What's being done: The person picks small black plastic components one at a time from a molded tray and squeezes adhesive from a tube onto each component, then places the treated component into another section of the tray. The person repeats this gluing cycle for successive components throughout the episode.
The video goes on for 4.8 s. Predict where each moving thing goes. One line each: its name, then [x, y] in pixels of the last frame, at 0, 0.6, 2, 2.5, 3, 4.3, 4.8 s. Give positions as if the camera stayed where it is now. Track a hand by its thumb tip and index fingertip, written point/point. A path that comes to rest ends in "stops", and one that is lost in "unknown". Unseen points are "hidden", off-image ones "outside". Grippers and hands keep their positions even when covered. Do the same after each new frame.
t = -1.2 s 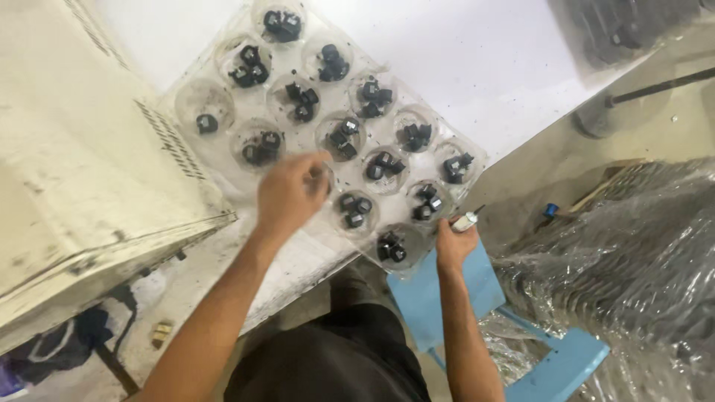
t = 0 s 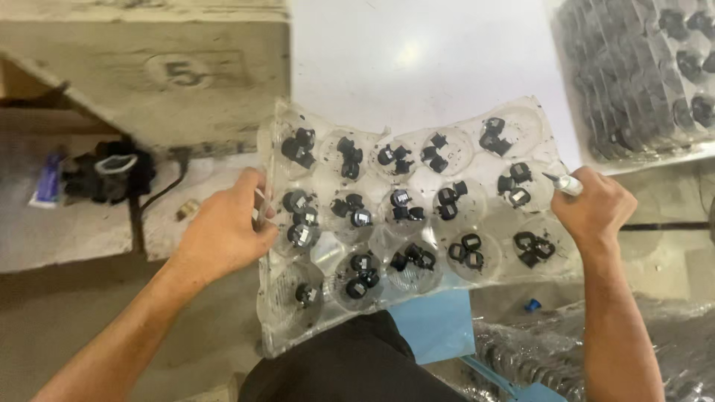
clear plastic molded tray: [404, 212] outside outside outside outside outside outside
white and blue adhesive tube: [570, 185] [307, 323] hidden hidden hidden outside outside
small black plastic component: [306, 294] outside outside outside outside hidden hidden
left hand: [269, 224]/[259, 194] outside unknown
right hand: [567, 188]/[573, 187] [301, 310]/[310, 331] unknown

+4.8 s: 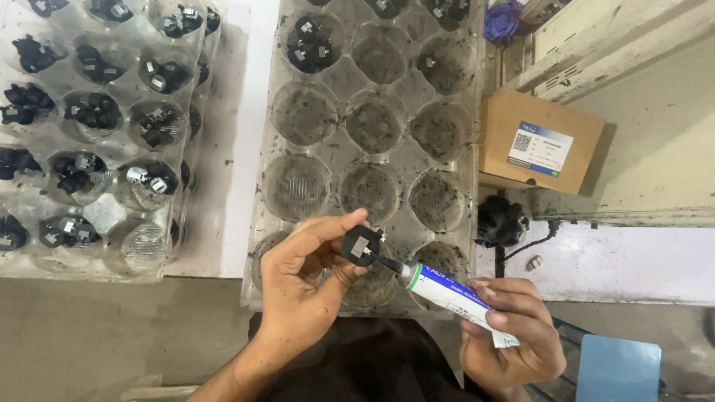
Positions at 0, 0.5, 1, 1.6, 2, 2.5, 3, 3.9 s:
white and blue adhesive tube: [454, 297] [455, 291] [454, 291] [464, 289] [463, 284] [551, 279] [546, 305] [425, 270]
small black plastic component: [361, 246] [363, 238] [364, 236] [388, 249] [387, 245] [413, 149] [453, 82] [408, 70]
left hand: [360, 263]/[361, 214] [362, 260]/[365, 212] [368, 259]/[366, 209] [385, 270]/[396, 234] [374, 260]/[391, 232] [402, 172]/[398, 137] [432, 90]/[444, 71] [132, 189]/[134, 162]
right hand: [463, 305]/[497, 310] [467, 294]/[496, 306] [465, 296]/[497, 307] [478, 298]/[506, 307] [476, 294]/[504, 302] [568, 294]/[599, 302] [561, 320]/[584, 327] [443, 283]/[464, 278]

